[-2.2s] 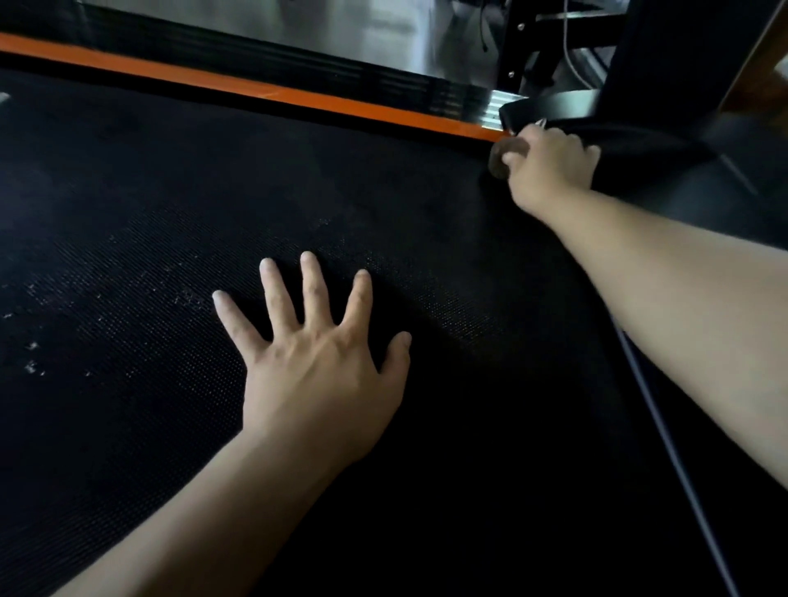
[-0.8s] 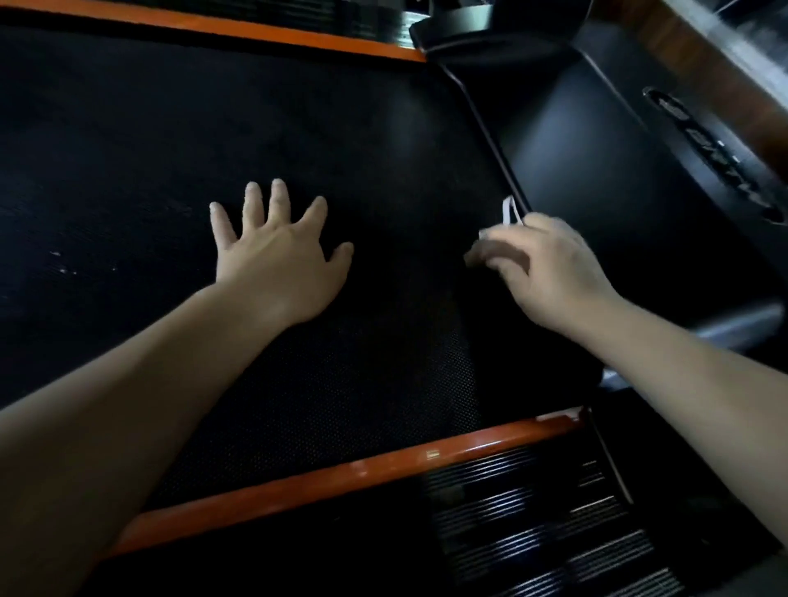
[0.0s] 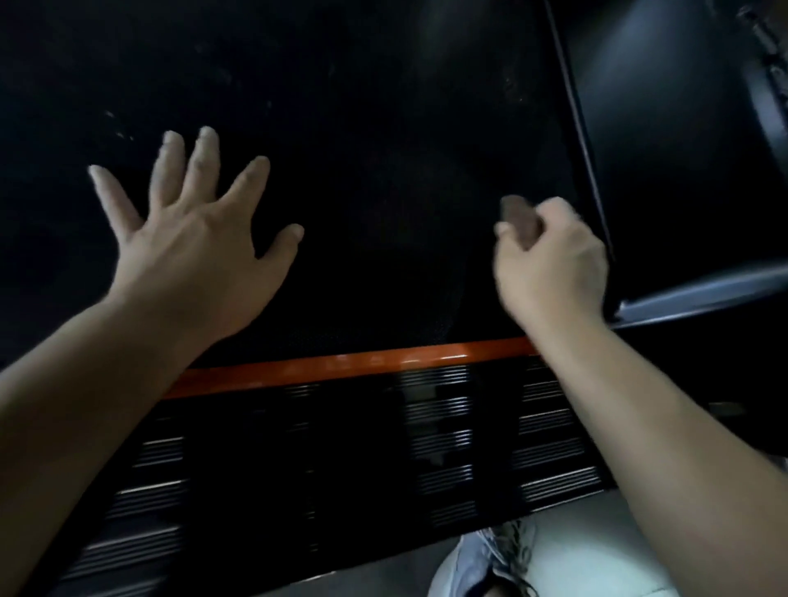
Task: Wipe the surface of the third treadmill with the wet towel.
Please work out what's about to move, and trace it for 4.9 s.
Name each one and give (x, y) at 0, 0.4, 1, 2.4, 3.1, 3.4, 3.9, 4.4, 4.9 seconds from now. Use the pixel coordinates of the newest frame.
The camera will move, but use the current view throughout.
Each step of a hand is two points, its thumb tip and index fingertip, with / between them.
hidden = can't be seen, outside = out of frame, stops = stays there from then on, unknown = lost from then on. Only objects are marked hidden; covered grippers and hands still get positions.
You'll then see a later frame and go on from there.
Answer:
brown towel with white loop: (522, 219) (525, 184) (483, 249) (328, 207) (132, 246) outside outside outside outside
left hand: (297, 223)/(256, 154) (283, 232)/(232, 164) (300, 253)/(253, 181) (7, 253)/outside outside outside outside outside outside
right hand: (499, 222)/(520, 228) (515, 190)/(536, 184) (460, 257)/(486, 258) (311, 194)/(347, 213) (97, 252)/(156, 260) outside outside outside outside

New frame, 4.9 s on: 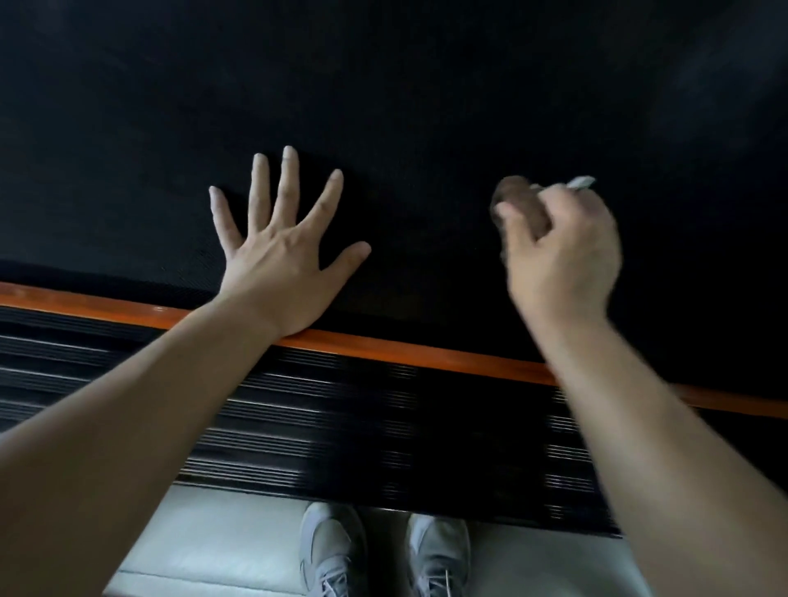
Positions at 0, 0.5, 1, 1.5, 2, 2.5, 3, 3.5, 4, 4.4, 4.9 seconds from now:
brown towel with white loop: (522, 207) (386, 258) (269, 251) (175, 201) (142, 157) (45, 138) outside outside outside outside outside
left hand: (362, 239)/(332, 168) (330, 238)/(316, 169) (196, 219)/(185, 148) (38, 192)/(13, 120) outside outside outside outside outside outside outside
right hand: (510, 200)/(529, 211) (368, 252)/(396, 247) (247, 247)/(279, 247) (156, 189)/(196, 188) (119, 144)/(157, 151) (22, 121)/(69, 138) outside outside outside outside outside

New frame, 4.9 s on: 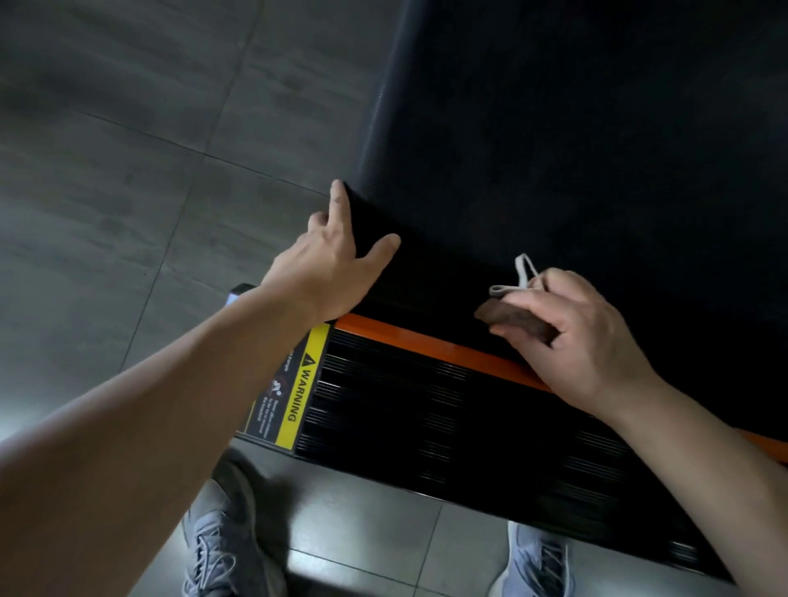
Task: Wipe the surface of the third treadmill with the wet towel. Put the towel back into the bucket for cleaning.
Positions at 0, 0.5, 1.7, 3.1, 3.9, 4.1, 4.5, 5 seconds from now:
brown towel with white loop: (517, 318) (542, 306) hidden hidden hidden hidden hidden hidden
left hand: (395, 230)/(338, 173) (330, 233)/(313, 208) unknown
right hand: (495, 322)/(498, 306) (525, 303)/(524, 287) unknown

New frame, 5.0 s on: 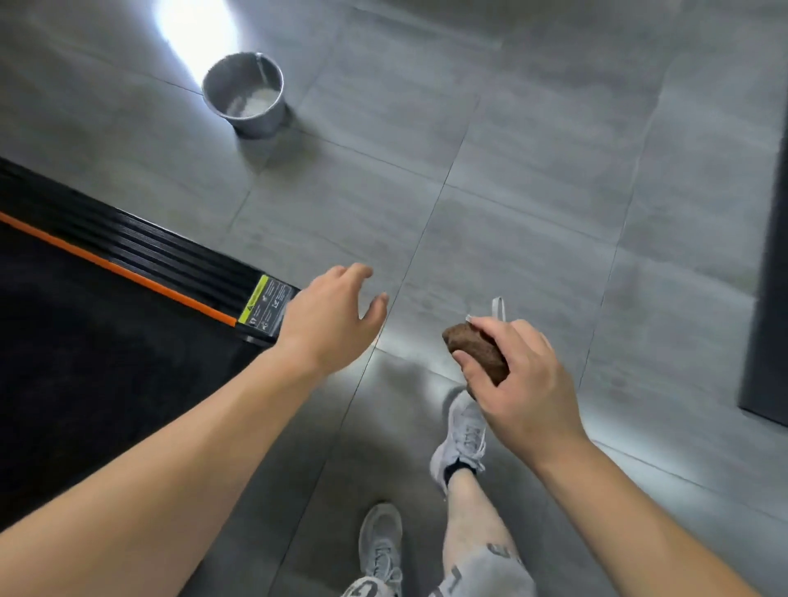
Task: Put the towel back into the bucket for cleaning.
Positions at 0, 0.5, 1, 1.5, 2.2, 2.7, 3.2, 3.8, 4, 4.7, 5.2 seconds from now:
brown towel with white loop: (477, 350) (414, 103) (330, 10) outside (256, 31) (263, 47) (256, 43) (260, 50) (260, 49) (261, 51) (263, 57)
left hand: (382, 294)/(369, 274) (332, 102)/(316, 103) (275, 28)/(266, 38) (255, 22)/(250, 35) (253, 35)/(249, 37) (249, 49)/(250, 50) (249, 45)/(252, 52) (262, 55)/(258, 57) (261, 57)/(260, 60) (251, 54)/(252, 61) (253, 58)/(247, 68)
right hand: (463, 355)/(469, 325) (407, 106)/(406, 97) (326, 14)/(325, 11) (284, 8)/outside (255, 37)/(246, 28) (270, 50)/(261, 47) (262, 40)/(255, 39) (256, 38)/(262, 42) (255, 36)/(257, 39) (255, 41)/(258, 41) (260, 47)/(261, 53)

